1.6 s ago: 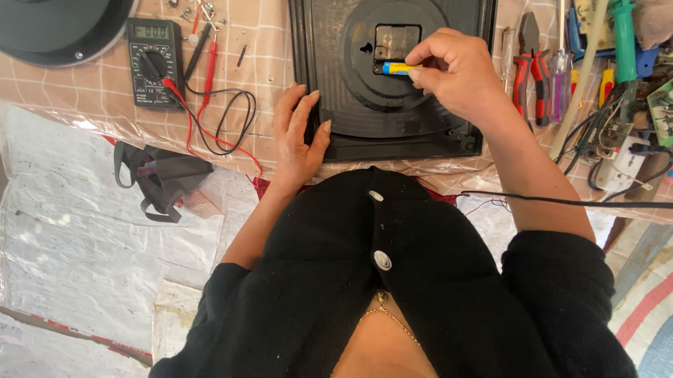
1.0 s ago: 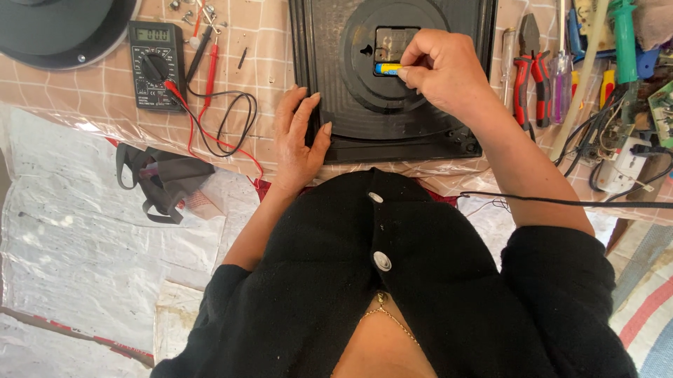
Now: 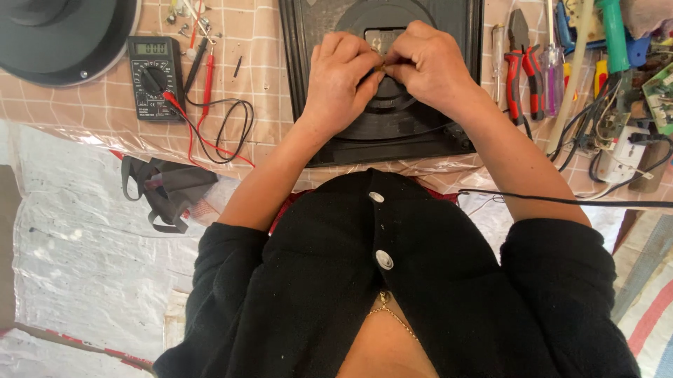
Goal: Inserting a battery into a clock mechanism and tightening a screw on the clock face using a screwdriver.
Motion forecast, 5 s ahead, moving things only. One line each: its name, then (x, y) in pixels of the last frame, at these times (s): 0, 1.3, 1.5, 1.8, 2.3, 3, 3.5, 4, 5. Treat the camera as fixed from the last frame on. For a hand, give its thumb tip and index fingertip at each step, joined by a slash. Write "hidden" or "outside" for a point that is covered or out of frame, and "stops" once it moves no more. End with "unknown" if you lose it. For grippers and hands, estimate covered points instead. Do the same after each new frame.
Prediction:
rectangular wall clock with red-brown frame and black back: (384, 60) (384, 60) (384, 60) (384, 60) (384, 62) (395, 55) (461, 47) (566, 45) (567, 47)
left hand: (381, 69)/(377, 63) (404, 105)/(401, 63) (406, 110)/(400, 68) (407, 117)/(399, 70) (333, 106)/(305, 61) (304, 95)/(283, 57) (342, 80)/(324, 36) (435, 41)/outside (441, 31)/outside
right hand: (388, 68)/(389, 64) (454, 83)/(455, 61) (470, 98)/(476, 82) (468, 107)/(478, 86) (472, 113)/(482, 93) (505, 138)/(519, 61) (570, 155)/(637, 6) outside (668, 158)/outside

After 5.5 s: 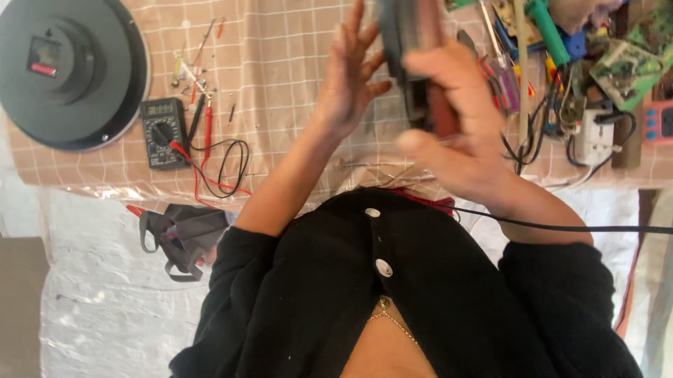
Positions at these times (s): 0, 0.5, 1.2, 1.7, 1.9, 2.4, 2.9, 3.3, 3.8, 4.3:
rectangular wall clock with red-brown frame and black back: (419, 53) (376, 60) (350, 57) (328, 77) (324, 80) (327, 92) (332, 91) (350, 81) (349, 80) (345, 74)
left hand: (331, 37)/(360, 2) (261, 46)/outside (275, 75)/(246, 2) (233, 92)/(223, 46) (221, 101)/(219, 59) (248, 104)/(232, 74) (256, 108)/(232, 82) (275, 104)/(253, 75) (276, 106)/(254, 78) (272, 105)/(257, 81)
right hand: (404, 140)/(414, 63) (302, 170)/(307, 112) (264, 180)/(258, 122) (354, 83)/(355, 38) (412, 57)/(414, 54) (409, 77)/(400, 65) (410, 76)/(403, 54) (432, 67)/(429, 46) (431, 70)/(433, 46) (432, 68)/(434, 49)

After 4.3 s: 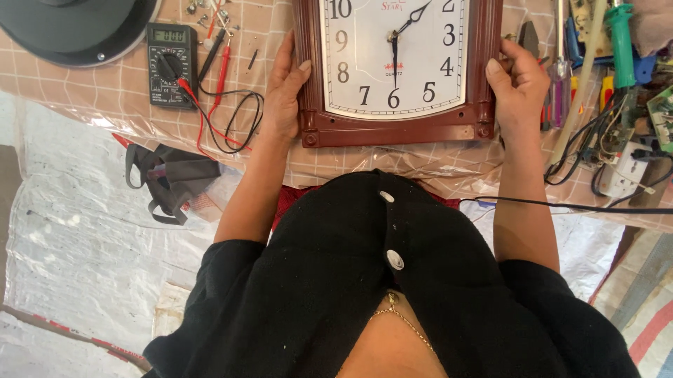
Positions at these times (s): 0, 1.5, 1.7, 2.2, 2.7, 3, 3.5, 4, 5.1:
rectangular wall clock with red-brown frame and black back: (394, 47) (396, 41) (396, 41) (396, 41) (396, 41) (396, 41) (396, 41) (395, 39) (506, 10)
left hand: (307, 65)/(294, 32) (306, 63)/(292, 30) (306, 62)/(292, 29) (307, 62)/(293, 30) (307, 62)/(294, 30) (307, 63)/(293, 30) (306, 63)/(293, 31) (312, 65)/(295, 28) (359, 17)/outside
right hand: (493, 63)/(500, 41) (410, 29)/(411, 35) (412, 29)/(414, 35) (401, 30)/(410, 34) (405, 28)/(408, 35) (404, 26)/(410, 32) (449, 17)/outside (477, 90)/(509, 50) (588, 115)/outside

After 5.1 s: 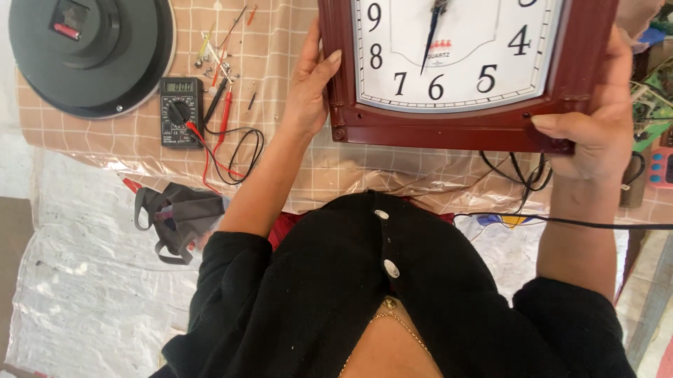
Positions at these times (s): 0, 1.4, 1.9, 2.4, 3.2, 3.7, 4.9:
rectangular wall clock with red-brown frame and black back: (457, 42) (512, 50) (448, 51) (378, 66) (360, 66) (371, 66) (370, 70)
right hand: (536, 117)/(597, 24) (539, 110)/(549, 9) (438, 131)/outside outside/(491, 15) (422, 51)/(430, 36) (428, 63)/(440, 59) (427, 68)/(448, 40)

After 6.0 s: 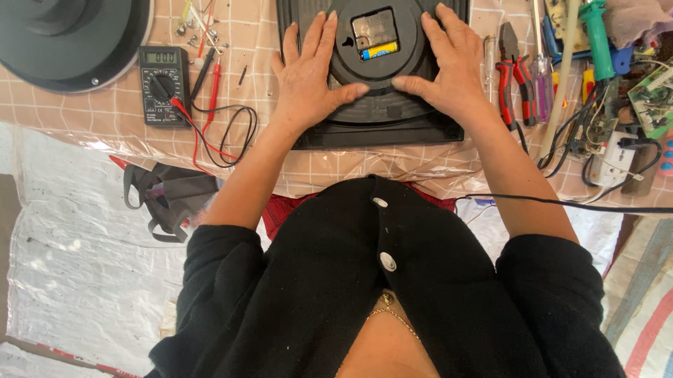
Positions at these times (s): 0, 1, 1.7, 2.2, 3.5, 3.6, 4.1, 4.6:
left hand: (369, 89)/(331, 17) (406, 84)/outside (403, 85)/outside (338, 75)/(289, 16) (338, 82)/(315, 33) (338, 83)/(315, 34) (339, 83)/(316, 34) (247, 35)/outside
right hand: (397, 81)/(427, 15) (413, 99)/(444, 43) (407, 85)/(437, 22) (369, 98)/(379, 8) (368, 56)/(369, 13) (368, 53)/(369, 15) (368, 48)/(370, 13) (395, 52)/(405, 8)

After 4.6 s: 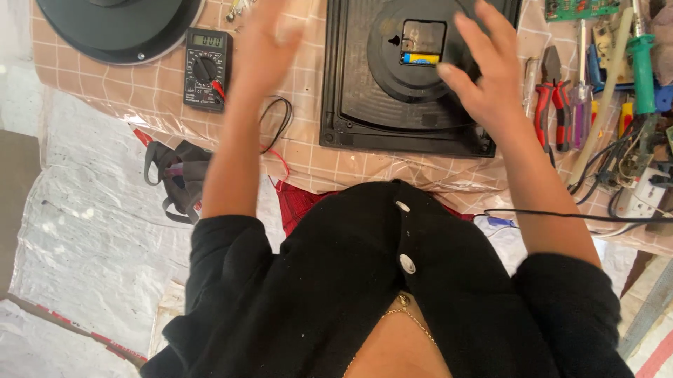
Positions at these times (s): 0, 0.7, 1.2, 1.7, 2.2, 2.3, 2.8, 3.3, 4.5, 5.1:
left hand: (298, 29)/outside (224, 10)/(224, 14) outside/(215, 6) (261, 1)/(254, 4) (261, 1)/outside (267, 7)/(262, 4) (299, 21)/(302, 24) (242, 20)/(237, 31) (255, 15)/(248, 22) (272, 14)/(265, 22)
right hand: (443, 63)/(461, 20) (486, 126)/(506, 99) (492, 125)/(512, 99) (490, 125)/(511, 99) (490, 126)/(510, 101) (491, 126)/(512, 101) (519, 88)/(542, 53) (512, 120)/(525, 102) (505, 125)/(518, 110) (516, 119)/(526, 104)

